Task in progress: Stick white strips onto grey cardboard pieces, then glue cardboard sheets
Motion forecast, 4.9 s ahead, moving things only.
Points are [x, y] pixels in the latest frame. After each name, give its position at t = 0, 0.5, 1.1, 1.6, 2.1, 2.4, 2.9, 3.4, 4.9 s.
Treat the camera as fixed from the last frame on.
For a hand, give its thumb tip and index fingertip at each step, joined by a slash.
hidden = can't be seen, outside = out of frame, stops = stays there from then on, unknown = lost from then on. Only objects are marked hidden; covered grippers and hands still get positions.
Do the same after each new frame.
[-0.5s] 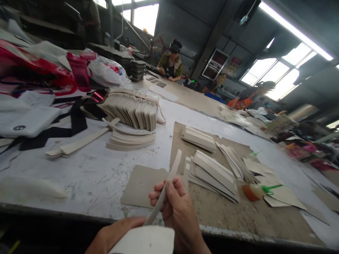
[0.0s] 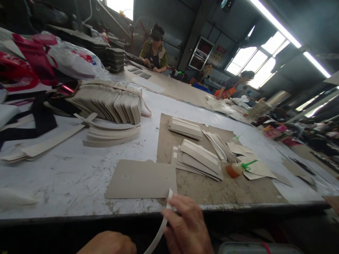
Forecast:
bundle of wide white strips: hidden [108, 224] [89, 190] [92, 189] [95, 188] [97, 188] [97, 190] [99, 184] hidden
narrow white strip: [163, 224] [146, 210] [141, 165] [141, 165] [142, 165] [143, 165] [144, 166] [146, 165] [145, 162]
right hand: [165, 224]/[162, 211] [152, 219]/[155, 224] [129, 164]/[131, 167] [131, 163]/[133, 167] [132, 164]/[133, 168] [131, 163]/[133, 167] [130, 163]/[132, 166] [142, 165]/[147, 166] [168, 167]/[170, 169]

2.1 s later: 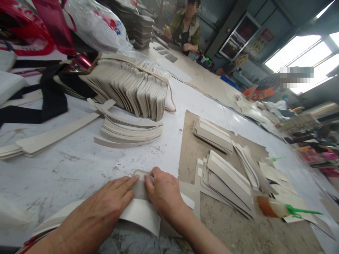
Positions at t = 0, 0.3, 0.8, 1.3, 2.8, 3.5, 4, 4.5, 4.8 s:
bundle of wide white strips: [103, 210] [105, 208] [106, 206] [109, 203] hidden hidden hidden [85, 196] [58, 216]
left hand: [115, 197]/[137, 192] [111, 197]/[135, 192] [115, 196]/[132, 193] [120, 190]/[139, 180] unknown
right hand: [150, 177]/[150, 180] [148, 176]/[149, 178] [148, 176]/[149, 178] [162, 182]/[167, 182] [191, 188]/[192, 189] [209, 199]/[201, 185] [173, 170]/[176, 152] [160, 164]/[163, 148] [141, 155]/[147, 139]

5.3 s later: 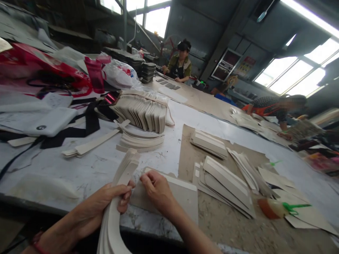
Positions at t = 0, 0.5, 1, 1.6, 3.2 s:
bundle of wide white strips: [112, 205] [135, 236] [131, 246] [121, 229] [121, 219]
wide white strip: hidden hidden [146, 234] [165, 195] [162, 191]
left hand: [137, 186]/[133, 194] [156, 237]/[150, 214] [153, 242]/[149, 231] [123, 230]/[140, 215] [130, 207]/[146, 196]
right hand: [144, 173]/[141, 180] [148, 222]/[142, 234] [153, 224]/[152, 245] [162, 187]/[163, 193] [154, 183]/[155, 184]

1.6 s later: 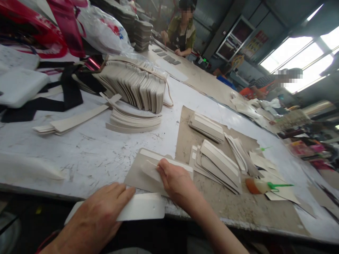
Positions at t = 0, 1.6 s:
bundle of wide white strips: [114, 209] [114, 198]
left hand: [116, 210]/[135, 195] [123, 187]/[141, 177]
right hand: [159, 169]/[159, 175] [150, 164]/[150, 165]

